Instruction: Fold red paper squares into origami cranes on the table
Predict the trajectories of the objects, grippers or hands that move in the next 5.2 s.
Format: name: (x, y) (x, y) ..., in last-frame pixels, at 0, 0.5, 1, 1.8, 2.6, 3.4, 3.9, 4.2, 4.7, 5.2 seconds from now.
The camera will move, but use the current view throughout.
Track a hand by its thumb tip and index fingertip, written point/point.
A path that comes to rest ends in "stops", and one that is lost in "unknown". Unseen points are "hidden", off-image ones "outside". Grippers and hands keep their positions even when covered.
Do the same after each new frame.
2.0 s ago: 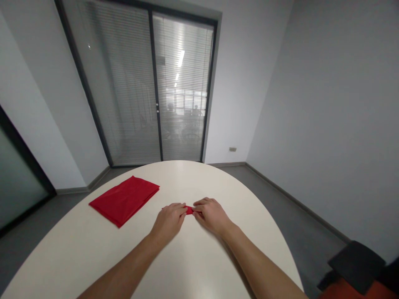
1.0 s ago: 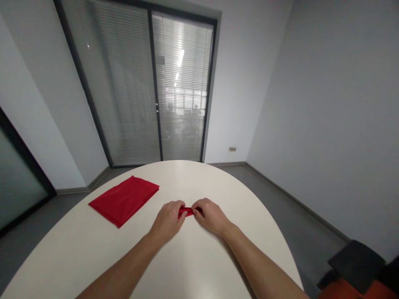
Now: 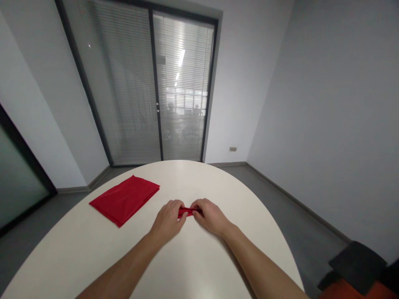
left hand: (184, 212)/(185, 211) (183, 213)/(184, 213) (183, 213)/(182, 212) (184, 210)/(183, 211) (182, 207)/(184, 208) (186, 212)/(187, 212) (184, 212)/(186, 216) (184, 213)/(191, 210) (180, 211)/(187, 206) (173, 209)/(180, 211)

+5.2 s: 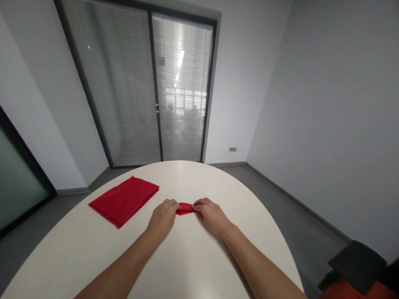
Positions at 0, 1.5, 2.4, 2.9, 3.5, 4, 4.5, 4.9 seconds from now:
folded red origami paper: (185, 208) (186, 208) (190, 214) stops
left hand: (172, 210)/(179, 212) (181, 216)/(180, 202) (181, 216)/(187, 204) (184, 216)/(191, 214) (185, 214)/(187, 214) (183, 213)/(184, 198) (183, 212)/(187, 202) (183, 213)/(188, 210)
right hand: (198, 210)/(190, 211) (189, 220)/(190, 204) (199, 214)/(188, 212) (198, 215)/(188, 214) (194, 213)/(191, 214) stops

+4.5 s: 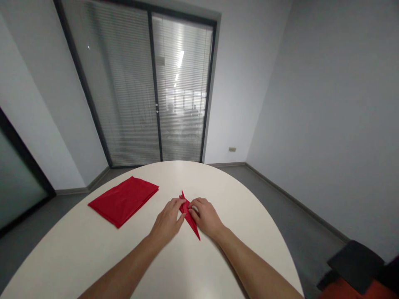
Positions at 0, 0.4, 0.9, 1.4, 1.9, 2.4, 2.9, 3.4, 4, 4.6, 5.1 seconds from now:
folded red origami paper: (188, 213) (189, 215) (189, 214) (187, 207) (188, 199) (189, 211) (189, 214) (190, 216) (189, 210) stops
left hand: (183, 212)/(187, 202) (183, 214)/(188, 210) (182, 213)/(187, 210) (179, 209)/(185, 206) (182, 204)/(184, 201) (183, 203)/(185, 201) (183, 205)/(185, 205) (185, 205)/(187, 205) (184, 206)/(186, 206) (182, 207)/(182, 207) (183, 208)/(185, 205)
right hand: (191, 209)/(189, 209) (192, 212)/(186, 210) (192, 209)/(189, 211) (193, 207)/(188, 208) (190, 205)/(185, 205) (191, 203)/(188, 201) (191, 203)/(188, 205) (190, 205)/(189, 199) (190, 211)/(188, 208) (198, 202)/(198, 199) (194, 207)/(192, 207)

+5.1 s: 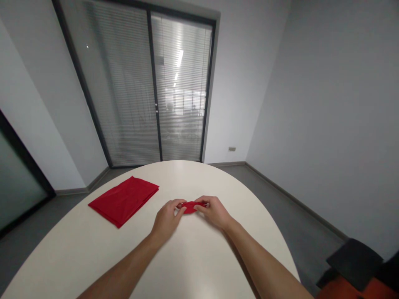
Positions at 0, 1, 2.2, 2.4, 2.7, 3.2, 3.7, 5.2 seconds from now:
folded red origami paper: (190, 207) (189, 204) (189, 200) (188, 199) (186, 200) (187, 201) (188, 203) (189, 211)
right hand: (195, 206)/(193, 206) (194, 202)/(195, 195) (189, 203)/(187, 204) (190, 203)/(187, 205) (191, 202)/(188, 203) (190, 203)/(188, 202) (189, 207)/(191, 198) (193, 210)/(189, 205)

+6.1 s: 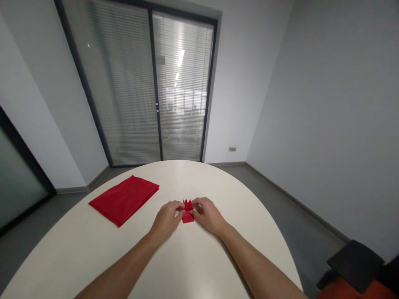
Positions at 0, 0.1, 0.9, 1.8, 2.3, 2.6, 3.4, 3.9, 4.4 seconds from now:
folded red origami paper: (188, 212) (188, 213) (188, 213) (190, 211) (189, 211) (189, 211) (188, 209) (191, 204) (189, 203)
right hand: (193, 211)/(189, 209) (193, 211)/(189, 211) (192, 215)/(189, 215) (200, 212)/(191, 204) (198, 210)/(193, 211) (198, 207)/(194, 210) (195, 206)/(193, 198) (191, 209)/(190, 207) (190, 205)/(191, 205)

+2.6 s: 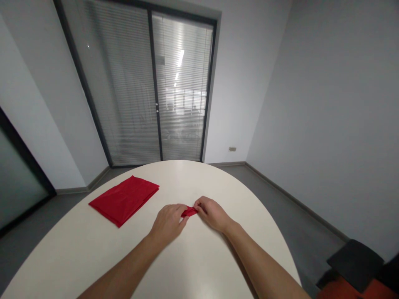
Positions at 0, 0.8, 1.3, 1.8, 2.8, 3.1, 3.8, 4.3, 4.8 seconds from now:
folded red origami paper: (190, 211) (188, 209) (191, 204) (189, 203) (189, 206) stops
left hand: (186, 216)/(190, 211) (180, 209)/(184, 208) (184, 207)/(189, 206) (185, 206)/(186, 203) (184, 206)/(185, 206) (185, 205)/(185, 200) stops
right hand: (198, 207)/(195, 210) (195, 206)/(193, 198) (191, 209)/(190, 207) (191, 205)/(191, 205) (193, 207)/(193, 206) (191, 208)/(191, 201) stops

